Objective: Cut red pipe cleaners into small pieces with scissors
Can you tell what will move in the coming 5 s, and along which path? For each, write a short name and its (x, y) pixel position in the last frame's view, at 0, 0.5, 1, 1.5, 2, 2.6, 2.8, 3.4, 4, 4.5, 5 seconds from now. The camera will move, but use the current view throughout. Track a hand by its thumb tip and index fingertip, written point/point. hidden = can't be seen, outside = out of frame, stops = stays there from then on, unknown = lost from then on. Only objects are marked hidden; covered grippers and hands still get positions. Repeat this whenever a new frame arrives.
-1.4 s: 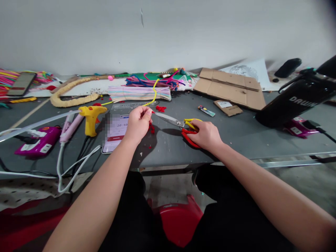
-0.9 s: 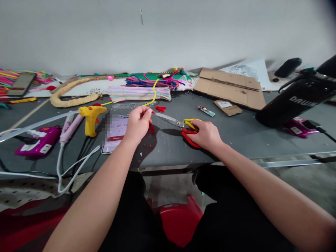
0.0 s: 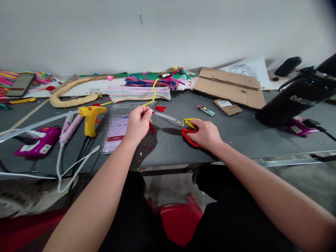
small red pipe cleaner piece: (153, 112) (153, 112) (153, 112) (152, 111) (152, 111) (152, 112) (153, 112) (153, 111) (153, 112) (152, 111) (142, 117)
left hand: (152, 112)/(152, 113) (151, 111)/(152, 113) (151, 111)/(152, 113) (151, 110)/(151, 111) (152, 110)/(152, 111) (152, 111)/(153, 112) (152, 111)/(153, 112) (152, 111)/(153, 112) (152, 111)/(153, 112) (153, 110)/(153, 111) (141, 117)/(139, 119)

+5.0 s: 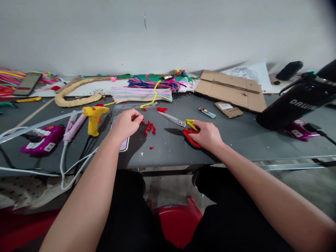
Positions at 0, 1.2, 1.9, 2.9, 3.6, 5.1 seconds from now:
small red pipe cleaner piece: hidden (142, 123) (143, 123) (152, 115) (152, 117) (155, 117)
left hand: (143, 118)/(141, 120) (137, 126)/(138, 125) (141, 127)/(140, 128) (151, 116)/(151, 115) (152, 115)/(151, 118) (154, 118)/(153, 118)

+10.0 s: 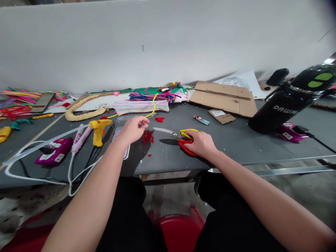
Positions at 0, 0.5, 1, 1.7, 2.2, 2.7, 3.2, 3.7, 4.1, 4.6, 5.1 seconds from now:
scissors with red and yellow handles: (178, 136) (196, 124) (186, 129) (183, 135) (186, 132) (183, 132) (183, 132) (183, 132) (186, 130) (183, 133) (183, 130)
small red pipe cleaner piece: hidden (162, 120) (155, 116) (155, 124) (158, 120) (159, 118) (160, 119) (162, 118) (167, 113) (162, 115) (163, 115)
left hand: (147, 126)/(150, 124) (160, 123)/(161, 122) (154, 116)/(155, 117) (154, 126)/(155, 124) (156, 121)/(155, 118) (159, 118)/(153, 116) (160, 120)/(155, 118) (162, 120)/(156, 118) (158, 116)/(161, 120) (162, 118)/(163, 121) (162, 117)/(162, 122)
right hand: (183, 142)/(187, 140) (196, 132)/(201, 134) (187, 136)/(193, 137) (187, 142)/(194, 141) (187, 138)/(194, 140) (183, 139)/(193, 142) (183, 139)/(193, 142) (185, 139)/(193, 142) (185, 140)/(192, 142) (183, 141)/(189, 144) (183, 138)/(192, 141)

